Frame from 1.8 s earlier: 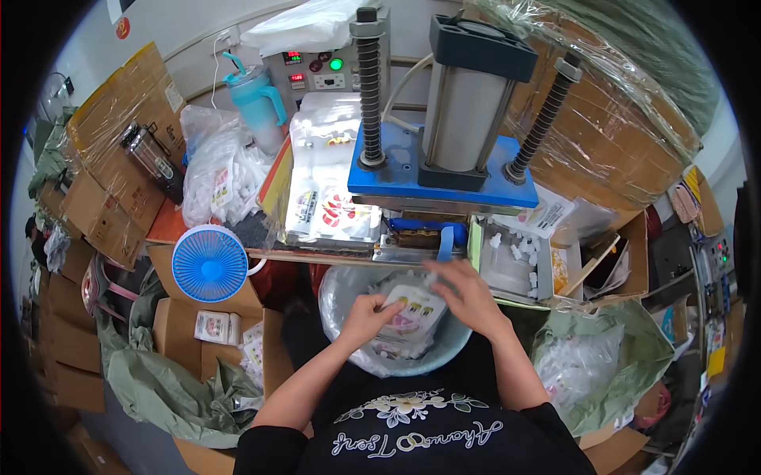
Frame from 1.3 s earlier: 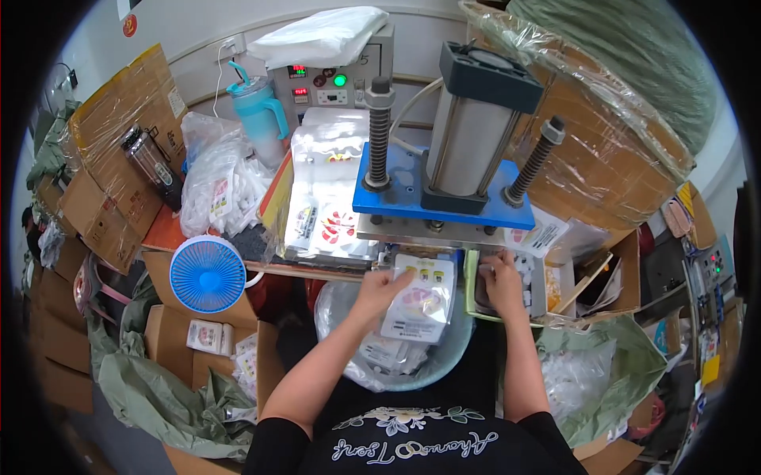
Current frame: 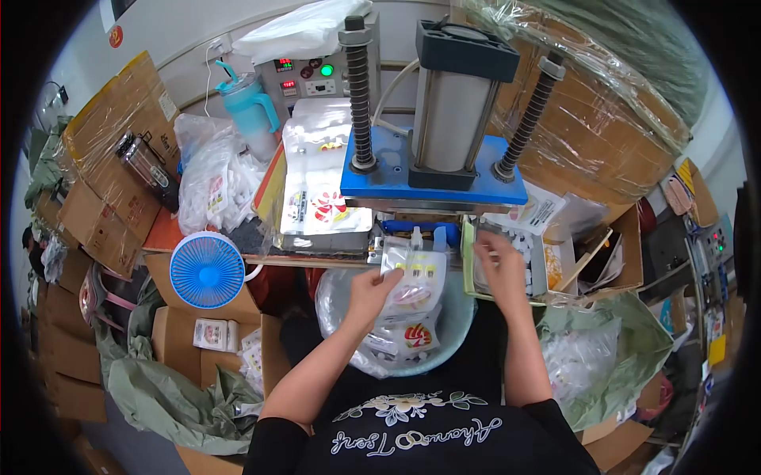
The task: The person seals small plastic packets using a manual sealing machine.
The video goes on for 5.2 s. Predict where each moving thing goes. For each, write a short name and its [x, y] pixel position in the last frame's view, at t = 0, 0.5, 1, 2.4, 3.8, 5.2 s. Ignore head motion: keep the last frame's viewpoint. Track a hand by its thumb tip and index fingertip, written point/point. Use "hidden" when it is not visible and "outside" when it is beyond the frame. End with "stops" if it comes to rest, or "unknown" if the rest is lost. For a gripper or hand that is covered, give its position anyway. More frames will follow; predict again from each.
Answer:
printed plastic pouch: [323, 199] [319, 199] [333, 244] [416, 278] [416, 278] hidden
printed plastic pouch: hidden hidden [318, 204] [318, 204] [424, 279] [402, 331]
printed plastic pouch: hidden hidden hidden hidden [321, 199] [405, 298]
left hand: [400, 273]/[401, 279] [362, 232]/[356, 225] [337, 260]/[336, 255] [368, 236]/[346, 211] [414, 257]/[417, 262] [393, 303]/[391, 305]
right hand: [475, 252]/[477, 236] [488, 251]/[491, 241] [519, 241]/[515, 234] [502, 245]/[489, 233] [518, 250]/[528, 233] [428, 281]/[427, 276]

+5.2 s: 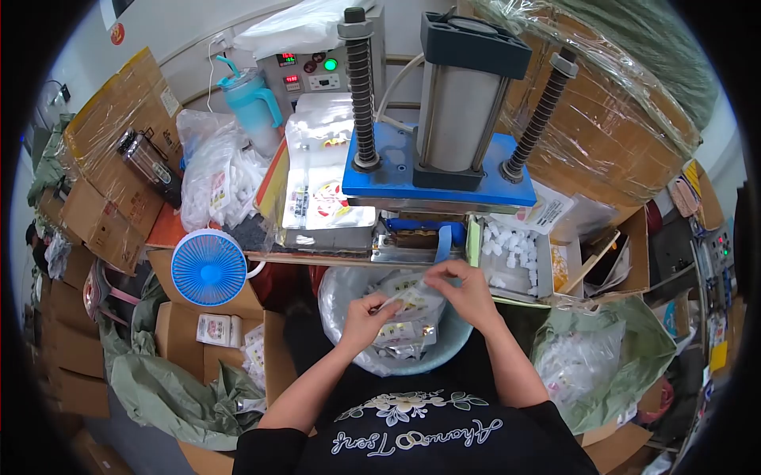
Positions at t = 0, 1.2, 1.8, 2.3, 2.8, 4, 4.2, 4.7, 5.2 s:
printed plastic pouch: [408, 298] [423, 272] [423, 272] hidden hidden hidden hidden hidden hidden
printed plastic pouch: [326, 196] [334, 218] [339, 239] [421, 296] [421, 301] [415, 270] [415, 270] hidden hidden
printed plastic pouch: hidden hidden [324, 194] [324, 194] [324, 194] [319, 221] [370, 265] [407, 310] [421, 277]
left hand: [396, 303]/[394, 304] [356, 264]/[344, 233] [351, 259]/[352, 251] [408, 302]/[406, 302] [413, 294]/[410, 297] [330, 257]/[329, 243] [367, 274]/[366, 275] [401, 306]/[398, 308] [402, 246]/[405, 251]
right hand: [431, 282]/[431, 277] [522, 240]/[515, 230] [541, 242]/[532, 238] [445, 272]/[446, 264] [454, 277]/[449, 271] [511, 247]/[504, 248] [484, 257]/[480, 252] [436, 279]/[431, 266] [513, 247]/[503, 232]

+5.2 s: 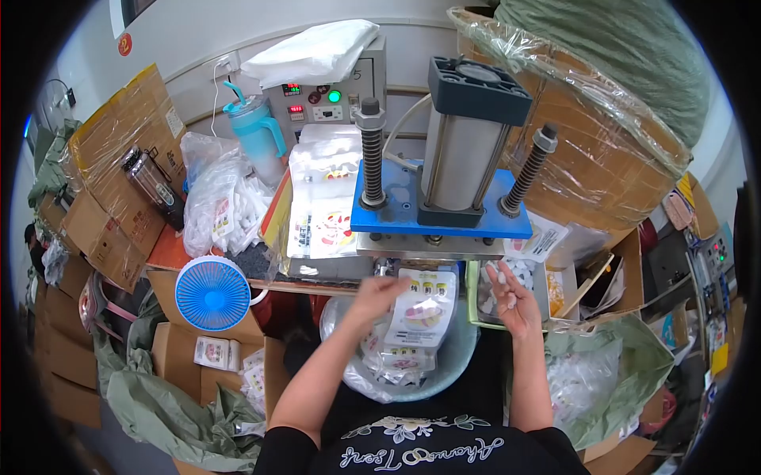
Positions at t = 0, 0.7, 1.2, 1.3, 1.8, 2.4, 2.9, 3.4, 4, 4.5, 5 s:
printed plastic pouch: [422, 308] [422, 332] hidden hidden hidden hidden hidden hidden hidden hidden hidden
printed plastic pouch: [325, 228] [397, 310] [415, 323] [424, 319] [424, 299] [424, 299] hidden hidden hidden hidden hidden
printed plastic pouch: hidden [325, 227] [325, 227] [325, 227] [325, 227] [398, 322] [422, 316] [424, 307] [424, 307] hidden hidden
printed plastic pouch: hidden hidden hidden hidden hidden [327, 226] [327, 226] [325, 227] [370, 286] [417, 330] [426, 314]
small white plastic spout: hidden [450, 290] [424, 281] [427, 266] hidden hidden hidden hidden hidden hidden hidden
small white plastic spout: hidden hidden hidden hidden hidden [431, 297] [426, 265] hidden hidden hidden hidden
small white plastic spout: hidden hidden hidden hidden hidden hidden hidden hidden hidden [430, 319] [429, 302]
left hand: [404, 278]/[406, 283] [388, 324]/[386, 324] [408, 314]/[407, 319] [416, 297]/[418, 304] [359, 260]/[340, 233] [397, 331]/[394, 332] [415, 299]/[415, 309] [366, 254]/[363, 246] [370, 300]/[366, 301] [397, 336]/[396, 336] [415, 284]/[422, 295]
right hand: [510, 276]/[501, 262] [463, 292]/[456, 284] [463, 288]/[463, 267] [495, 281]/[494, 260] [505, 278]/[498, 265] [441, 305]/[438, 291] [483, 293]/[489, 267] [494, 280]/[496, 270] [523, 273]/[518, 266] [435, 323]/[426, 310] [513, 273]/[508, 259]

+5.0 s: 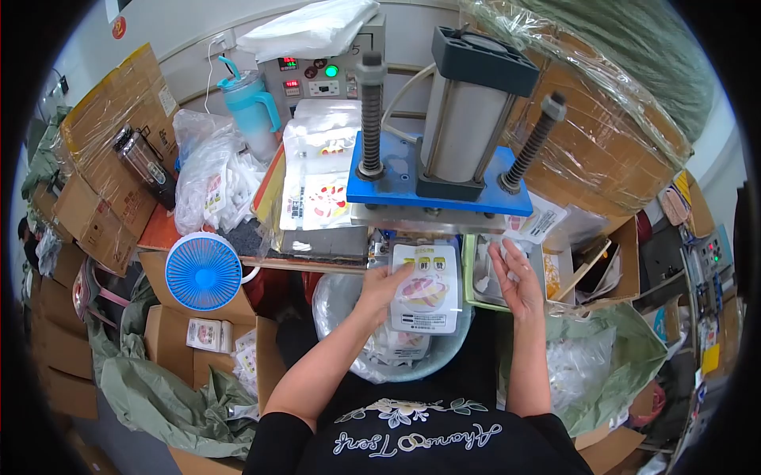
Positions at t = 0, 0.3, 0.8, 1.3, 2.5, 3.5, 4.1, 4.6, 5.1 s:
printed plastic pouch: [317, 198] [317, 198] [374, 287] [409, 307] [415, 321] hidden hidden hidden hidden
printed plastic pouch: hidden hidden [319, 198] [319, 198] [387, 285] [418, 286] [418, 286] hidden hidden
printed plastic pouch: hidden hidden hidden hidden [320, 198] [317, 199] [372, 287] [406, 310] [422, 295]
small white plastic spout: [425, 279] [425, 269] [423, 251] hidden hidden hidden hidden hidden hidden
small white plastic spout: hidden hidden [452, 266] [422, 267] hidden hidden hidden hidden hidden
small white plastic spout: hidden hidden hidden hidden hidden hidden [457, 265] [419, 282] [423, 239]
left hand: [411, 260]/[418, 272] [349, 219]/[333, 195] [378, 292]/[376, 291] [405, 301]/[401, 306] [387, 300]/[385, 298] [365, 230]/[362, 226] [370, 293]/[370, 294] [398, 316]/[395, 316] [416, 273]/[418, 275]
right hand: [510, 253]/[505, 239] [506, 255]/[496, 245] [460, 265]/[456, 267] [445, 278]/[442, 271] [445, 271]/[438, 265] [503, 255]/[494, 248] [462, 271]/[463, 261] [428, 287]/[428, 277] [485, 273]/[488, 259]

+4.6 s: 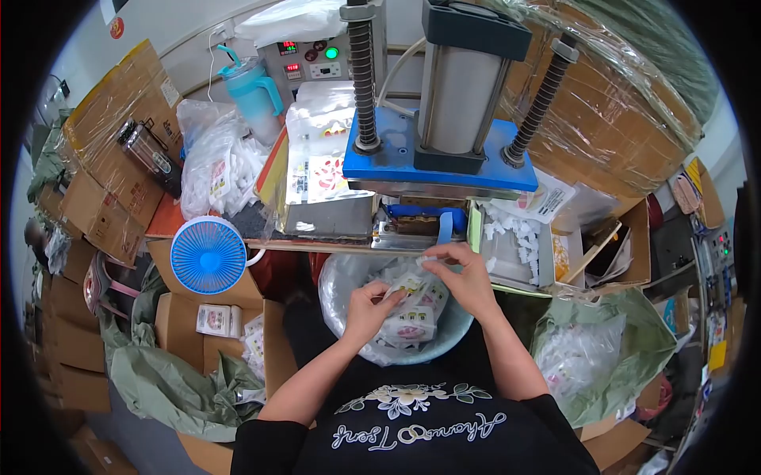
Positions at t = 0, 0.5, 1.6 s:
printed plastic pouch: [408, 289] [424, 274] [416, 302]
printed plastic pouch: [320, 176] [320, 176] [388, 264]
small white plastic spout: [422, 260] [427, 216] hidden
left hand: [402, 295]/[399, 296] [419, 251]/[422, 254] [382, 275]/[379, 273]
right hand: [431, 265]/[431, 255] [490, 251]/[494, 238] [462, 251]/[465, 238]

